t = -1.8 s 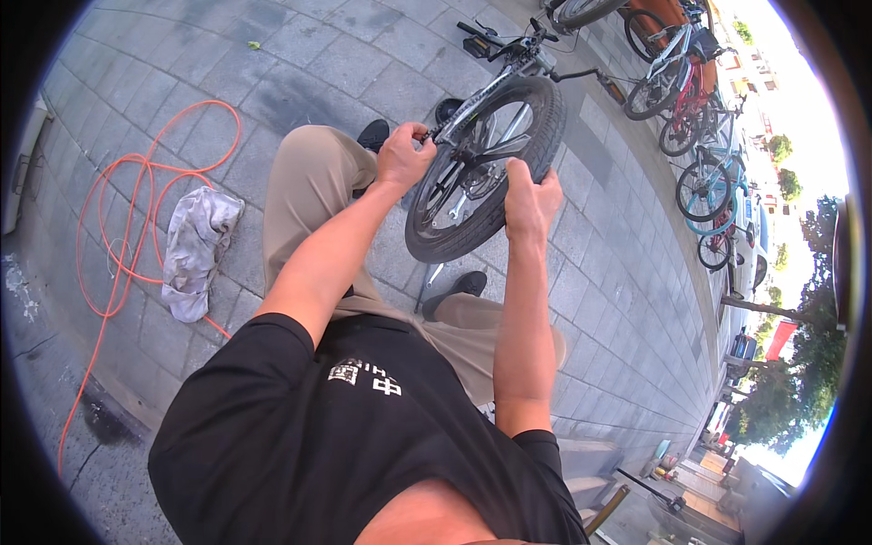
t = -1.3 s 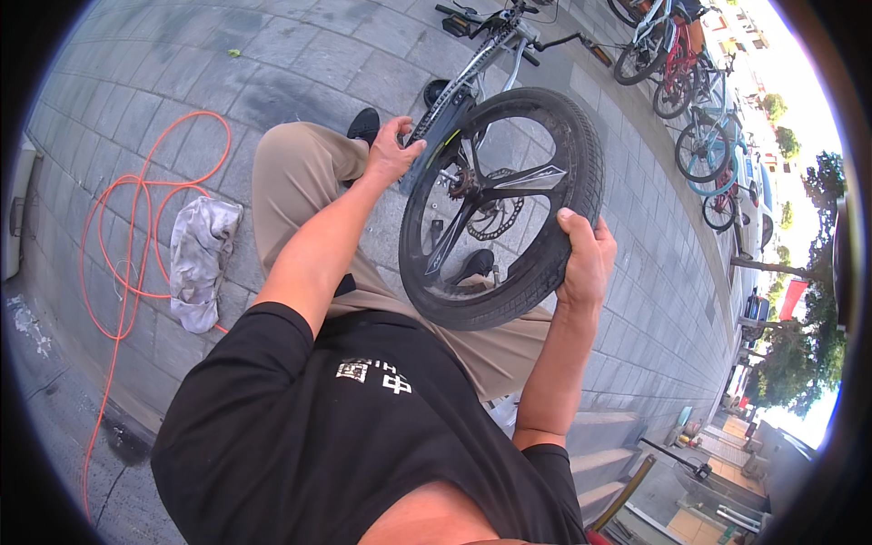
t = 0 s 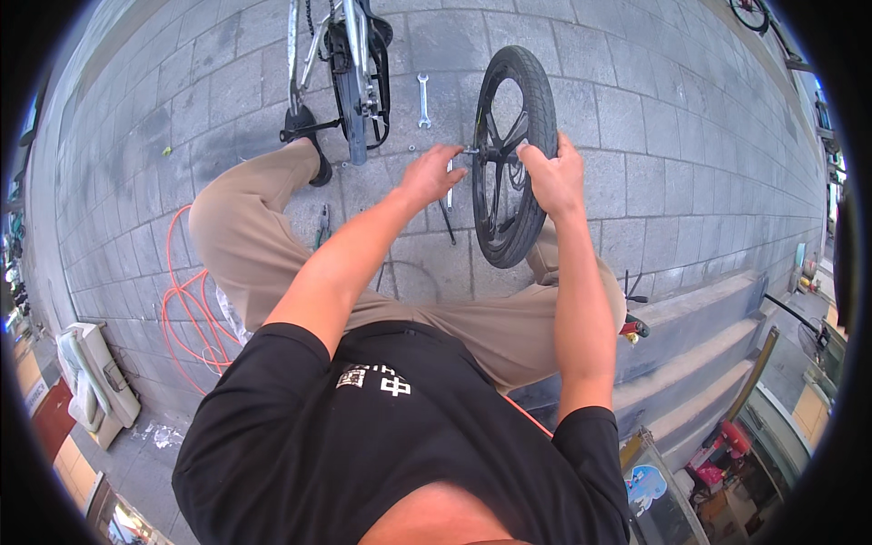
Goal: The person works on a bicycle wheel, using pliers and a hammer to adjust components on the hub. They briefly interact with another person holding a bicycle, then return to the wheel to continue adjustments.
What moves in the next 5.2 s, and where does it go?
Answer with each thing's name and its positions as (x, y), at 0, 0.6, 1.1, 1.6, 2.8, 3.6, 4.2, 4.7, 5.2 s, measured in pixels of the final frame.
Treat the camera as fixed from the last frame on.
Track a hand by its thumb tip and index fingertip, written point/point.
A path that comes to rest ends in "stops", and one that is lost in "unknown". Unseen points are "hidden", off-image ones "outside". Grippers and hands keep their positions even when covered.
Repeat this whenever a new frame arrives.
black three-spoke bicycle wheel: (512, 155) (517, 135) (515, 123) (526, 127) (533, 136) (531, 141) (519, 135) (511, 147) (524, 163)
small axle nut: (463, 150) (455, 157) (415, 192) (404, 196) stops
left hand: (463, 169)/(460, 150) (462, 156)/(462, 147) (422, 192)/(414, 188) (494, 152)/(484, 158) (511, 136)/(495, 170) (512, 152)/(493, 155) (410, 189)/(399, 164) (396, 213)/(395, 187) (355, 211)/(355, 184)
right hand: (526, 147)/(533, 138) (526, 140)/(536, 129) (551, 144)/(554, 133) (588, 159)/(587, 148) (581, 156)/(582, 144) (574, 149)/(575, 140) (561, 179)/(558, 177) (548, 209)/(552, 214) (557, 186)/(555, 191)

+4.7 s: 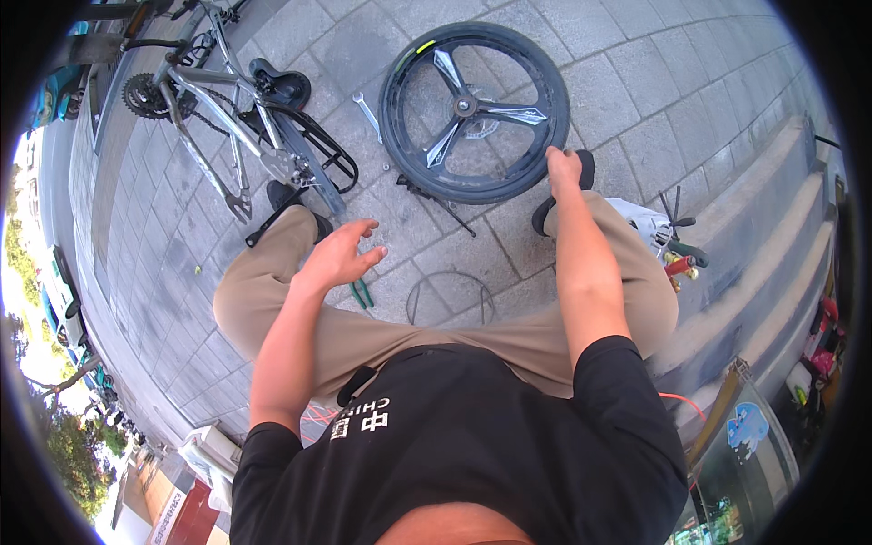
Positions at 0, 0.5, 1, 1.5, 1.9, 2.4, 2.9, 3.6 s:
black three-spoke bicycle wheel: (473, 112) (477, 131) (487, 164) (462, 109) (472, 90) (453, 111) (467, 93) (467, 93)
left hand: (381, 252)/(372, 225) (346, 268)/(336, 242) (438, 226)/(424, 187) (453, 202)/(460, 164) (441, 165)/(449, 129) (437, 186)/(438, 181) (473, 233)/(479, 202) (279, 139)/(259, 154)
right hand: (548, 151)/(557, 152) (531, 131)/(535, 135) (592, 133)/(587, 132) (613, 166)/(613, 157) (640, 158)/(639, 157) (592, 204)/(603, 179) (550, 142)/(561, 128) (685, 293)/(668, 303)

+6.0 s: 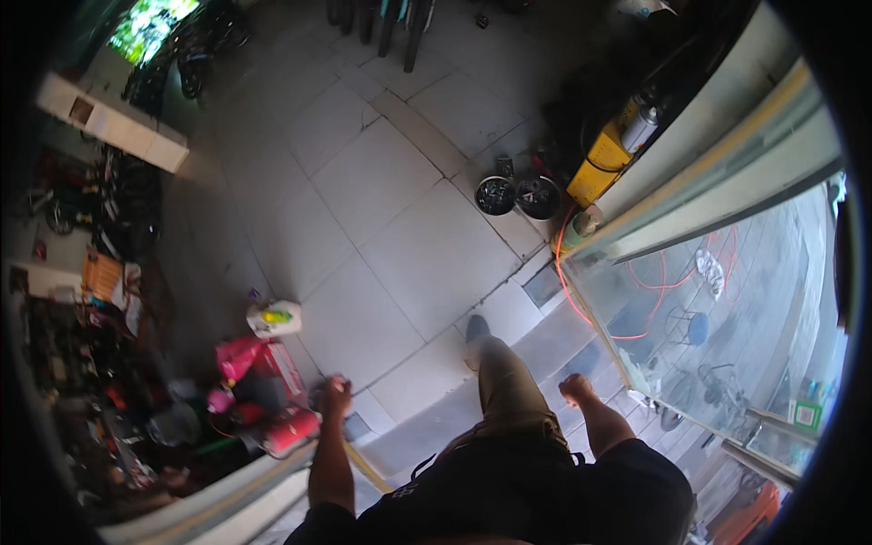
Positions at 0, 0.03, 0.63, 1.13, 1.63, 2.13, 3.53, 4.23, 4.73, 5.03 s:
wooden-handled hammer: hidden hidden hidden hidden hidden hidden hidden (569, 52) (484, 92) (440, 155)
left hand: (347, 385)/(338, 384) (351, 388)/(342, 388) (318, 304)/(312, 311) (330, 78)/(333, 82) (387, 63)/(380, 64) (423, 19)/(416, 18) outside outside outside (470, 10)/(475, 8)
right hand: (566, 399)/(571, 401) (560, 391)/(565, 391) (535, 269)/(535, 285) (504, 190)/(504, 199) (560, 77)/(560, 85) (594, 66)/(599, 81) (627, 116)/(625, 120) (568, 52)/(567, 61) (485, 86)/(478, 97) (436, 144)/(431, 152)

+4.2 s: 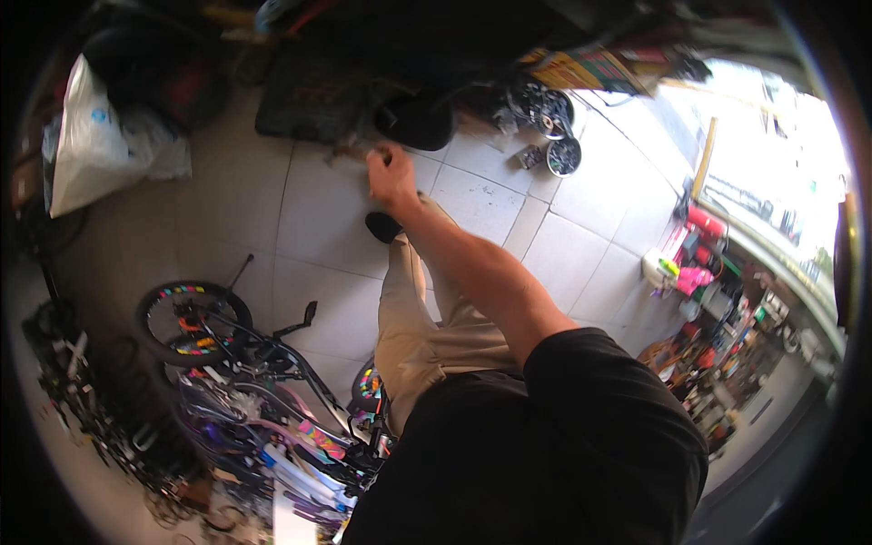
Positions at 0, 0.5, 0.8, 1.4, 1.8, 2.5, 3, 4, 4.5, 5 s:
wooden-handled hammer: (360, 153) (530, 230) (584, 227) (604, 218) (603, 218) (601, 224) (646, 311) (722, 178) (737, 131) hidden
small metal pin: hidden hidden hidden hidden (538, 161) (586, 175) (576, 217) hidden hidden hidden
left hand: (356, 408)/(348, 408) (404, 406)/(388, 404) (398, 349)/(375, 346) (554, 177)/(545, 176) (545, 162)/(537, 163) (587, 175)/(582, 179) (582, 212)/(569, 232) (696, 65)/(691, 68) (689, 50)/(682, 52) (657, 17)/(658, 23)
right hand: (375, 153)/(379, 147) (532, 235)/(530, 233) (583, 237)/(581, 237) (609, 231)/(609, 228) (608, 234)/(608, 230) (606, 236)/(603, 241) (644, 305)/(642, 311) (705, 189)/(703, 196) (732, 128)/(733, 133) (705, 54)/(708, 58)

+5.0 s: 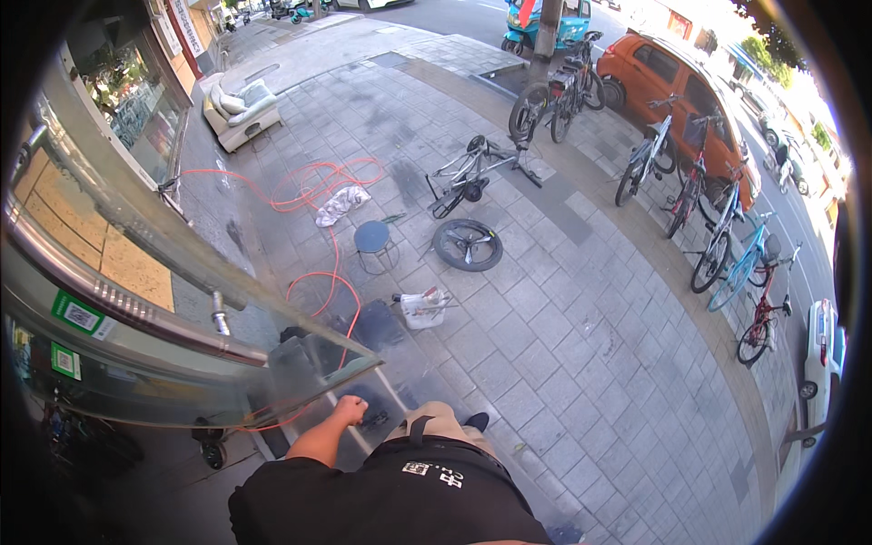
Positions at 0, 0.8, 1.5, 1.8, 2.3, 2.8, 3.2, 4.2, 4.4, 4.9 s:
wooden-handled hammer: hidden hidden (564, 241) (540, 233) (460, 224) (409, 275) (414, 274) (412, 247) stops
small metal pin: hidden hidden hidden (382, 228) (408, 164) (453, 212) (452, 212) (452, 194) (469, 235) (439, 281)
left hand: (365, 403)/(364, 411) (420, 321)/(421, 326) (413, 292)/(415, 299) (385, 224)/(385, 229) (412, 164)/(413, 167) (449, 212)/(454, 213) (448, 212)/(453, 213) (410, 189)/(410, 190) (397, 223)/(394, 224) (395, 234)/(395, 225)
right hand: (509, 478)/(511, 485) (554, 342)/(557, 349) (559, 263)/(564, 265) (533, 249)/(536, 251) (457, 229)/(455, 233) (410, 271)/(406, 274) (405, 278)/(413, 286) (457, 189)/(456, 191) (474, 230)/(473, 234) (444, 278)/(443, 280)

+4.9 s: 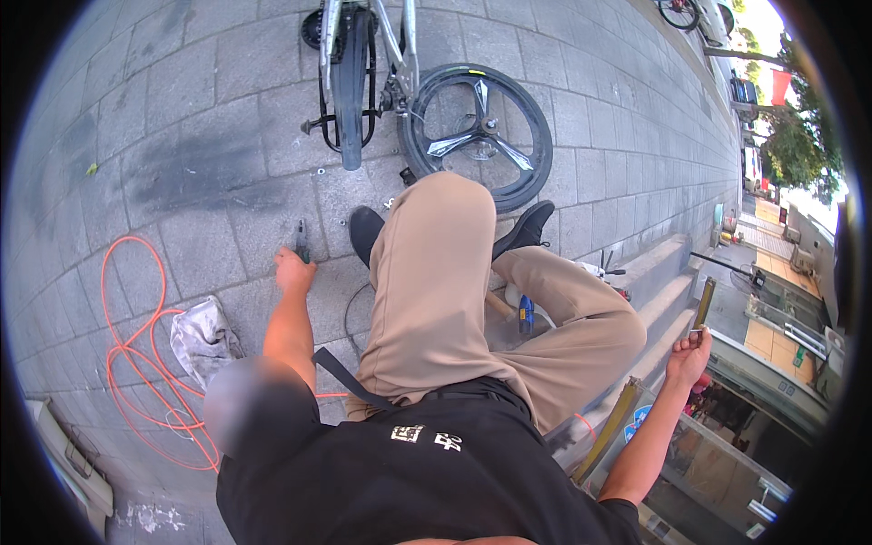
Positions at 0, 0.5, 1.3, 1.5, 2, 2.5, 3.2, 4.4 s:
green-handled pliers: (301, 245) (306, 292) (243, 310) (329, 274) (555, 193) (565, 155) (560, 158) (559, 146)
small metal pin: (696, 331) (694, 290) hidden hidden hidden (622, 121) (605, 117) (601, 114)
left hand: (313, 265)/(286, 255) (314, 284)/(312, 293) (244, 294)/(244, 282) (335, 252)/(343, 226) (554, 207)/(558, 188) (555, 179)/(562, 162) (565, 172)/(538, 180) (561, 165)/(542, 174)
right hand: (708, 328)/(702, 327) (703, 286)/(696, 284) (599, 164)/(594, 161) (592, 160)/(587, 155) (628, 157)/(614, 148) (625, 136)/(628, 126) (600, 130)/(604, 125) (603, 128)/(604, 117)

